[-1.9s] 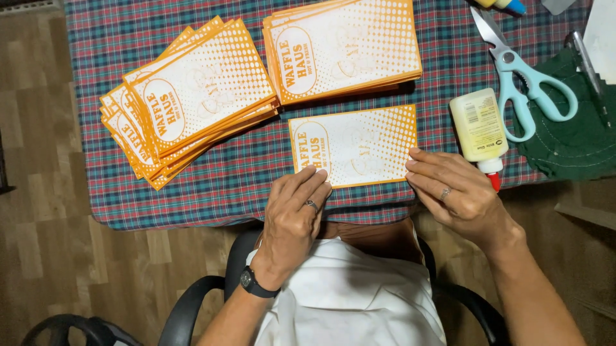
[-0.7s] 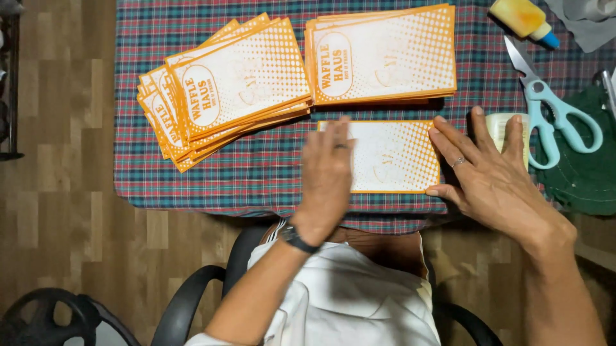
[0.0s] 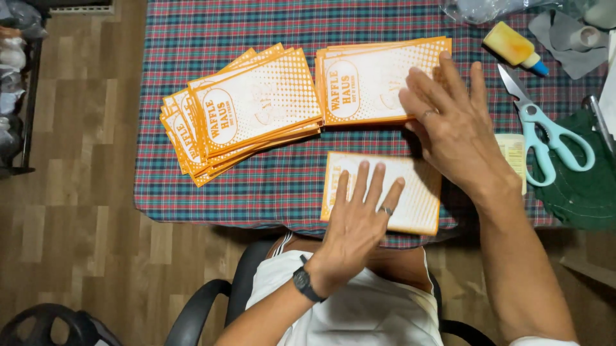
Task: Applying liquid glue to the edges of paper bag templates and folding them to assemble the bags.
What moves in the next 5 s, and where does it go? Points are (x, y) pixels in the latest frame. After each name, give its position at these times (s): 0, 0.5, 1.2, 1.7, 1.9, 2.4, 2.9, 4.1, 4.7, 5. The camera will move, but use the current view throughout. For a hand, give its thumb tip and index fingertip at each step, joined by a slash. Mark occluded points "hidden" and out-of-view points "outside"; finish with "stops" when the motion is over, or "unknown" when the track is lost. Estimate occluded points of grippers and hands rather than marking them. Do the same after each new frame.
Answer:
glue bottle with red nozzle: (511, 160) (511, 160) (511, 160) (511, 160) (511, 160) (511, 160) (515, 166) (509, 143) (542, 202) (520, 202)
orange and white paper bag: (381, 192) (256, 98) stops
orange and white paper bag: (385, 82) (386, 173) (396, 172) (391, 171) (390, 171) (386, 172) (388, 169) (388, 153) stops
left hand: (382, 233)/(403, 180) (295, 140)/(260, 96) (370, 159)/(368, 161) (424, 187)/(415, 191) (402, 183)/(407, 194) (437, 208)/(416, 183) (441, 200)/(402, 183) (422, 227)/(417, 138) (425, 206)/(417, 145) (422, 204)/(418, 145)
right hand: (410, 122)/(404, 95) (408, 205)/(400, 185) (478, 196)/(446, 180) (489, 183)/(456, 158) (453, 201)/(448, 181) (461, 200)/(454, 189) (504, 175)/(535, 155) (492, 147)/(528, 140) (529, 210)/(565, 197) (506, 211)/(540, 198)

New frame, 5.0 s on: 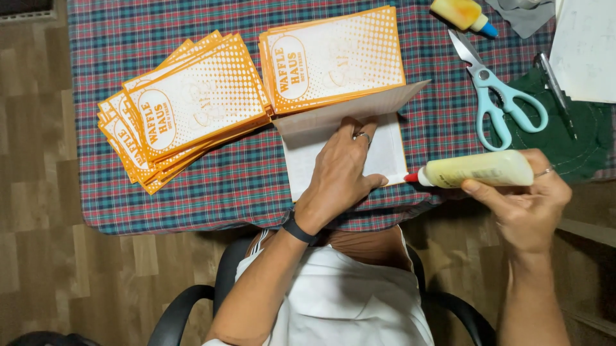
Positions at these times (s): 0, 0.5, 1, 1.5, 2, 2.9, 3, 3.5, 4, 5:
glue bottle with red nozzle: (475, 171) (400, 185) (391, 168) (467, 126) (453, 119) stops
orange and white paper bag: (343, 139) (342, 130) (342, 126) (335, 154) (343, 150) (340, 152) stops
left hand: (385, 184)/(373, 125) (356, 155)/(379, 132) (357, 144)/(373, 136) (373, 220)/(369, 223) (332, 202)/(329, 181) (316, 197)/(322, 188) (315, 197)/(322, 187) (317, 198)/(321, 186) (317, 211)/(317, 196) (279, 157)/(269, 128)
right hand: (465, 182)/(496, 164) (391, 195)/(405, 178) (392, 176)/(412, 154) (472, 120)/(508, 74) (422, 171)/(420, 158) (399, 187)/(393, 178) (398, 187)/(392, 178) (396, 180)/(392, 172) (401, 179)/(387, 121) (400, 181)/(385, 121)

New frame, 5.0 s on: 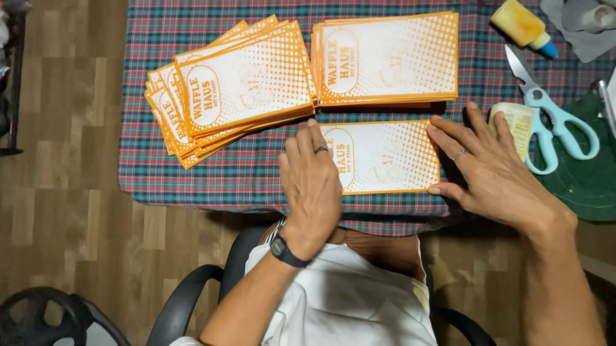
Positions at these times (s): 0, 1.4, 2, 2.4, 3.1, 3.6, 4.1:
glue bottle with red nozzle: (512, 130) (512, 130) (512, 130) (510, 140) (516, 135) (509, 114) (507, 181)
orange and white paper bag: (377, 158) (245, 83) stops
orange and white paper bag: (389, 59) (380, 155) (382, 152) (381, 152) (380, 129) stops
left hand: (316, 150)/(311, 120) (359, 167)/(360, 142) (415, 211)/(414, 202) (406, 159)/(386, 174) (422, 199)/(418, 120) (420, 206)/(418, 119) (420, 214)/(418, 122)
right hand: (434, 191)/(429, 129) (453, 181)/(439, 162) (444, 174)/(419, 160) (499, 147)/(540, 120) (500, 146)/(535, 124) (488, 124)/(529, 111) (497, 192)/(523, 171)

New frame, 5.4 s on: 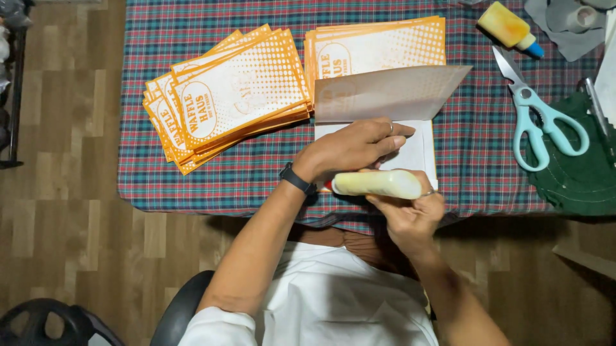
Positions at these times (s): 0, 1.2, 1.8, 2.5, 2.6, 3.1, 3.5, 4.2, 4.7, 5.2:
glue bottle with red nozzle: (377, 184) (495, 131) stops
orange and white paper bag: (377, 123) (376, 151) (372, 151) (374, 153) (374, 153) (375, 154) (374, 155) (372, 156) (370, 156) (303, 157)
orange and white paper bag: (379, 50) (379, 50) (379, 50) (379, 50) (379, 50) (379, 50) (379, 50) (379, 50) (379, 50) (396, 107)
left hand: (403, 140)/(411, 137) (350, 193)/(357, 181) (338, 190)/(346, 182) (339, 194)/(345, 183) (337, 194)/(346, 183) (343, 201)/(344, 186) (397, 164)/(390, 171) (351, 157)/(317, 121) (407, 214)/(352, 132) (276, 186)/(282, 146)
right hand: (363, 193)/(384, 179) (443, 182)/(445, 172) (422, 192)/(419, 184) (421, 190)/(420, 183) (423, 188)/(421, 183) (429, 184)/(423, 131) (427, 187)/(421, 131) (427, 188)/(424, 123) (441, 124)/(444, 102) (436, 143)/(417, 126)

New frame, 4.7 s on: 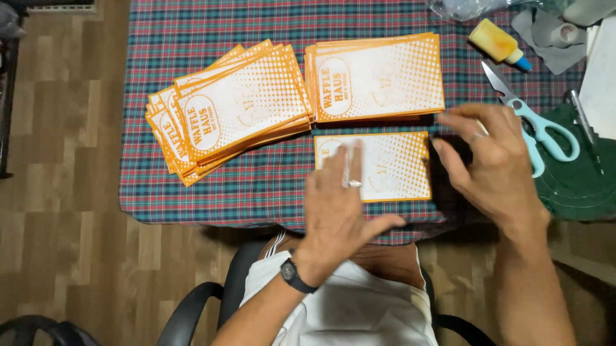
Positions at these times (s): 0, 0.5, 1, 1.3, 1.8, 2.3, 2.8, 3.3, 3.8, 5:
glue bottle with red nozzle: (494, 146) (494, 146) (494, 146) (494, 146) (494, 146) (494, 152) (480, 162) (495, 152) (496, 133) (488, 199)
orange and white paper bag: (372, 167) (310, 169) (244, 101) stops
orange and white paper bag: (379, 78) (400, 123) (373, 173) (377, 175) (376, 166) (375, 164) (373, 144) (372, 143) (374, 143) (373, 138)
left hand: (409, 223)/(355, 145) (288, 199)/(293, 161) (363, 190)/(353, 159) (356, 172)/(355, 163) (430, 244)/(409, 225) (417, 180)/(392, 173) (420, 209)/(411, 142) (419, 214)/(412, 141) (420, 217)/(413, 142) (394, 204)/(411, 142)
right hand: (441, 137)/(443, 116) (435, 155)/(418, 139) (440, 190)/(424, 171) (481, 190)/(461, 185) (446, 210)/(404, 155) (491, 159)/(526, 135) (471, 172)/(508, 134) (474, 162)/(509, 151) (472, 139)/(510, 131) (470, 208)/(502, 196)

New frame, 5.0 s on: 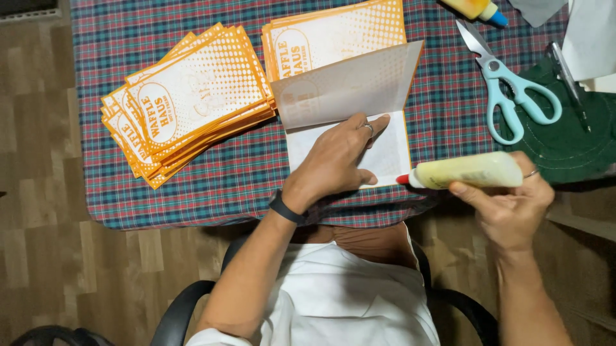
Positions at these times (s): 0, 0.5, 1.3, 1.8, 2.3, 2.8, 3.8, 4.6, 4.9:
glue bottle with red nozzle: (465, 172) (356, 192) (467, 120) (451, 114) stops
orange and white paper bag: (346, 118) (345, 117) (365, 125) (356, 150) (347, 155) stops
left hand: (373, 186)/(385, 118) (372, 141)/(381, 127) (365, 113)/(343, 26) (353, 178)/(353, 170) (334, 194)/(340, 188) (319, 196)/(326, 185) (311, 197)/(309, 182) (392, 164)/(390, 132) (340, 149)/(330, 119)
right hand: (452, 183)/(484, 167) (341, 203)/(360, 181) (477, 116)/(493, 95) (445, 155)/(444, 133) (403, 187)/(398, 176) (403, 187)/(397, 174) (401, 184)/(398, 173) (403, 181)/(394, 119) (399, 184)/(392, 118)

